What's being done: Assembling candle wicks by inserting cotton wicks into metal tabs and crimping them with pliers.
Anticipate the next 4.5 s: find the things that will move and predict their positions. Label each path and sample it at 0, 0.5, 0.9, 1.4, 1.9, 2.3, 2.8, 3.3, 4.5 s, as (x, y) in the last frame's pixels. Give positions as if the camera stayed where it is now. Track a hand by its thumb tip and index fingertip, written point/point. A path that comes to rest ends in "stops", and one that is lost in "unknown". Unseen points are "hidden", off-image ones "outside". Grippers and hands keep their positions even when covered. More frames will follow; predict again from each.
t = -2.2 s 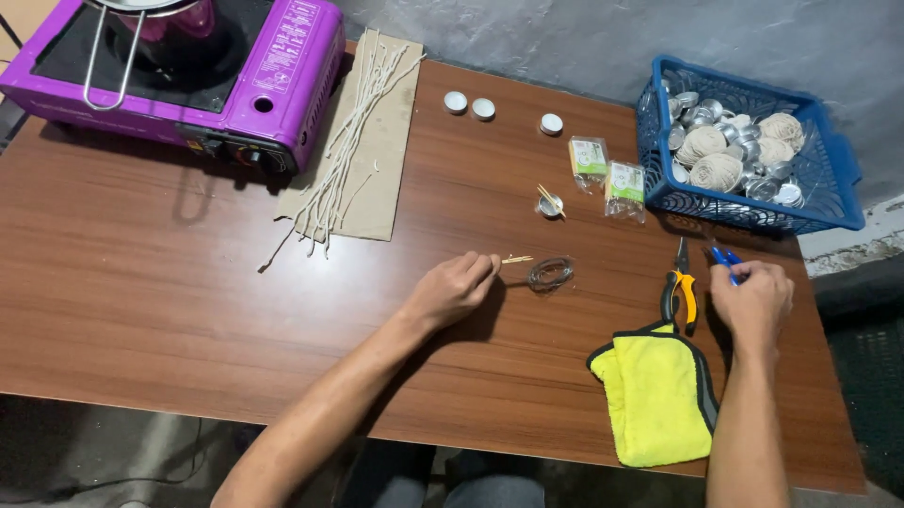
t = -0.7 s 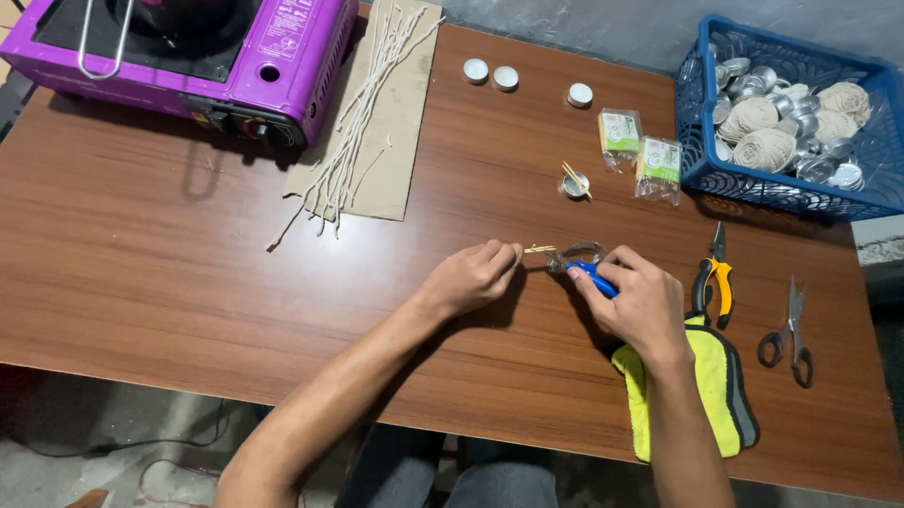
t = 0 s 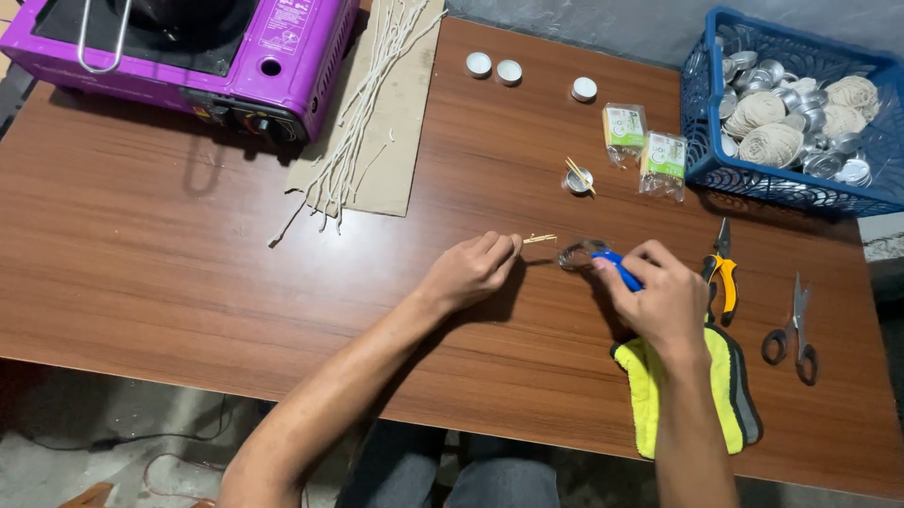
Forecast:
wire-bound pair of toothpicks: (534, 240) (532, 230) (531, 229) (530, 228) (531, 232) (529, 232) (528, 237) (526, 232) (546, 270)
blue-handled wire cutters: (614, 264) (730, 238) (705, 229) (709, 239) stops
coil of thin wire: (582, 255) (582, 255) (582, 255) (598, 257) (792, 222) (781, 251) stops
yellow and black needle-nose pliers: (720, 264) (720, 264) (720, 264) (720, 264) (720, 264) (720, 264) (729, 268) (799, 285) (585, 249)
left hand: (511, 249)/(511, 247) (510, 241)/(507, 238) (506, 238)/(505, 234) (505, 240)/(506, 233) (498, 236)/(508, 234) (497, 237)/(505, 234) (499, 239)/(505, 239) (493, 234)/(501, 234) (525, 268)/(526, 267)
right hand: (598, 259)/(622, 284) (724, 249)/(734, 266) (687, 237)/(713, 249) (605, 256)/(611, 243) (797, 242)/(814, 240) (801, 256)/(824, 266) (705, 288)/(726, 283) (794, 309)/(796, 308) (558, 274)/(570, 277)

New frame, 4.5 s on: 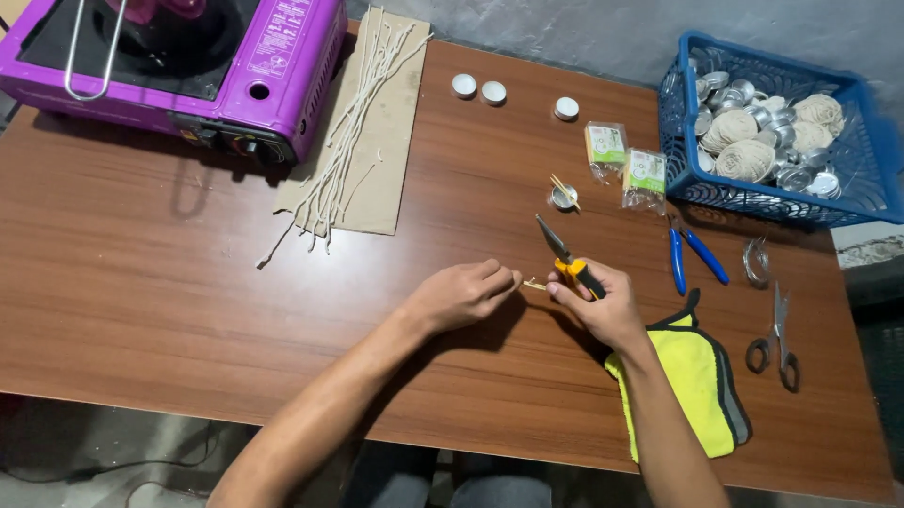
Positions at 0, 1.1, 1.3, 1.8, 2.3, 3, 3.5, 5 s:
wire-bound pair of toothpicks: (531, 285) (525, 286) (527, 267) (515, 237) (520, 245) (524, 249) (516, 255) (515, 261)
yellow and black needle-nose pliers: (569, 264) (551, 288) (586, 265) (550, 273) (545, 280) (549, 282) (547, 284) (543, 290)
left hand: (511, 284)/(512, 283) (509, 284)/(507, 285) (507, 274)/(504, 271) (494, 251)/(491, 249) (501, 259)/(500, 246) (504, 259)/(505, 247) (498, 259)/(503, 254) (504, 263)/(511, 265)
right hand: (543, 289)/(556, 292) (537, 294)/(574, 315) (561, 282)/(570, 284) (568, 281)/(563, 309) (562, 287)/(563, 318) (568, 286)/(569, 320) (558, 292)/(558, 327) (553, 296)/(554, 331)

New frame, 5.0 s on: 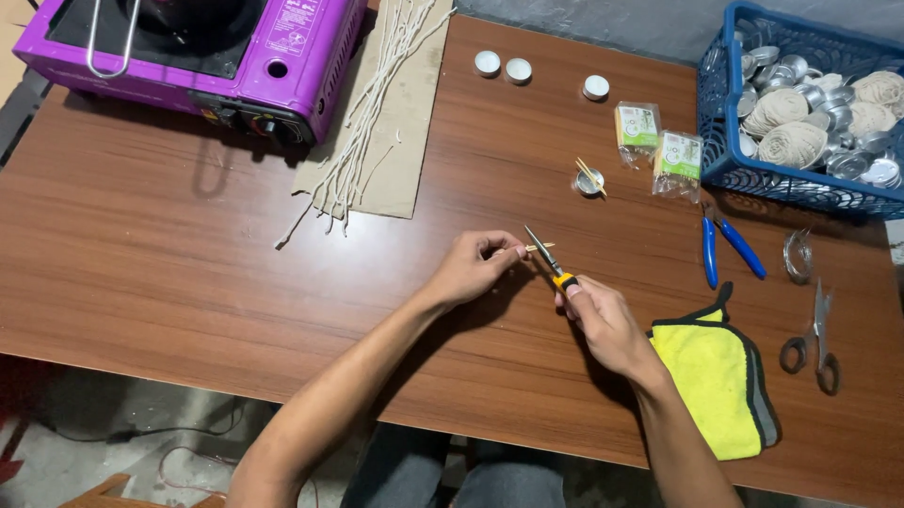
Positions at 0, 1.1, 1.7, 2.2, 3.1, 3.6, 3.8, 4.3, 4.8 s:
yellow and black needle-nose pliers: (562, 278) (560, 278) (561, 272) (570, 271) (654, 221) (627, 231) (614, 248) (600, 260) (596, 263)
left hand: (522, 249)/(529, 251) (521, 246)/(518, 272) (519, 245)/(505, 269) (514, 241)/(504, 268) (510, 250)/(498, 273) stops
right hand: (573, 284)/(572, 320) (570, 284)/(567, 314) (575, 279)/(556, 303) (587, 277)/(564, 300) (655, 261)/(656, 262) (625, 245)/(614, 225) (603, 260)/(619, 263) (591, 272)/(615, 276) (589, 274)/(610, 279)

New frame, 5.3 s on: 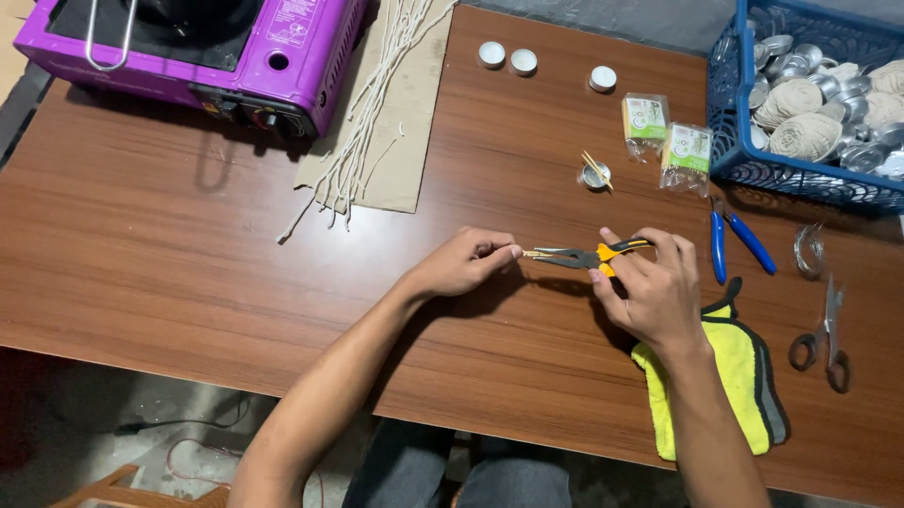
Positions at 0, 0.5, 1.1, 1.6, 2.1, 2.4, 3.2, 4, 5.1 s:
wire-bound pair of toothpicks: (533, 254) (532, 253) (531, 253) (530, 255) (534, 260) (538, 258) (536, 257) (537, 253) (528, 217)
yellow and black needle-nose pliers: (603, 260) (593, 260) (601, 258) (601, 262) (604, 265) (604, 264) (604, 264) (605, 259) (581, 268)
left hand: (516, 251)/(504, 273) (518, 251)/(506, 272) (515, 251)/(502, 272) (515, 250)/(501, 271) (518, 254)/(503, 275) (519, 255)/(505, 275) (518, 252)/(507, 272) (520, 250)/(509, 271) (512, 225)/(523, 247)
right hand: (598, 269)/(616, 272) (589, 271)/(605, 271) (592, 268)/(610, 273) (584, 269)/(619, 275) (584, 274)/(610, 248) (593, 268)/(612, 249) (598, 264)/(612, 251) (615, 259)/(624, 271) (584, 270)/(559, 294)

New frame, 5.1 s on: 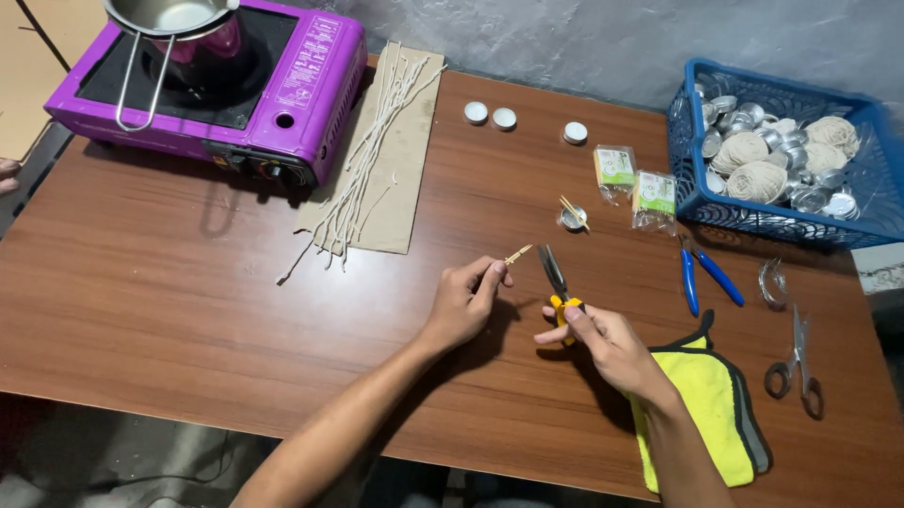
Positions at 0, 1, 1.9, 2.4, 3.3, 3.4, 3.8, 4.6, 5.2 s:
wire-bound pair of toothpicks: (514, 257) (526, 274) stops
left hand: (500, 264)/(510, 284) (515, 279)/(517, 300) (514, 278)/(514, 300) (515, 280)/(514, 302) (517, 281)/(518, 304) (518, 279)/(518, 303) (516, 274)/(511, 300) (513, 279)/(504, 304) (511, 277)/(504, 302)
right hand: (568, 305)/(547, 329) (558, 310)/(568, 359) (555, 309)/(552, 347) (566, 312)/(558, 345) (557, 309)/(550, 342) (557, 309)/(551, 341) (555, 309)/(552, 340) (559, 310)/(538, 332) (551, 310)/(542, 341)

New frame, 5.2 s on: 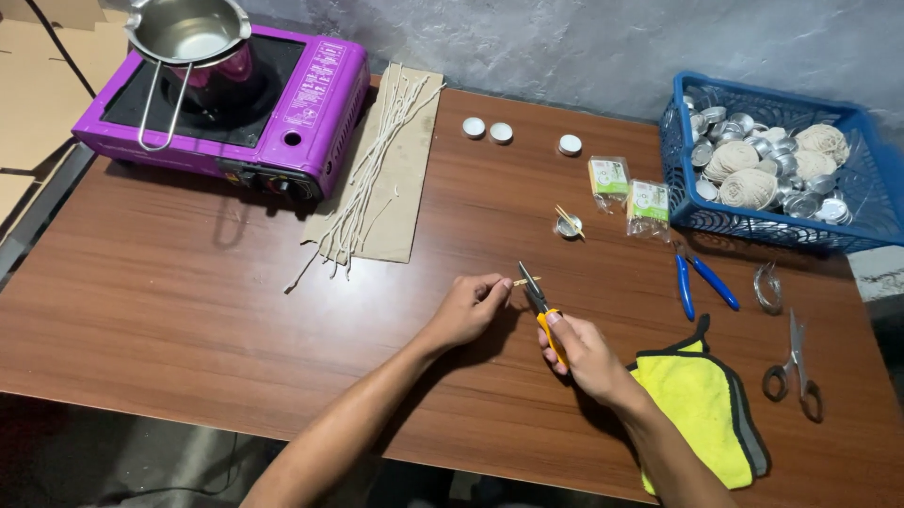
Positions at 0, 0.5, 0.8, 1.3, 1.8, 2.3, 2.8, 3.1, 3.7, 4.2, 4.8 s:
wire-bound pair of toothpicks: (521, 282) (515, 277) (518, 289) (516, 296) (514, 295) (515, 295) (515, 296) (517, 296) stops
yellow and black needle-nose pliers: (548, 316) (559, 306) (583, 295) (592, 293) (582, 300) (578, 303) (578, 303) (578, 303) (575, 304) stops
right hand: (549, 315)/(540, 344) (567, 310)/(560, 333) (591, 296)/(593, 330) (584, 313)/(607, 317) (579, 319)/(604, 323) (573, 322)/(599, 324) (574, 321)/(599, 324) (573, 321)/(598, 324) stops

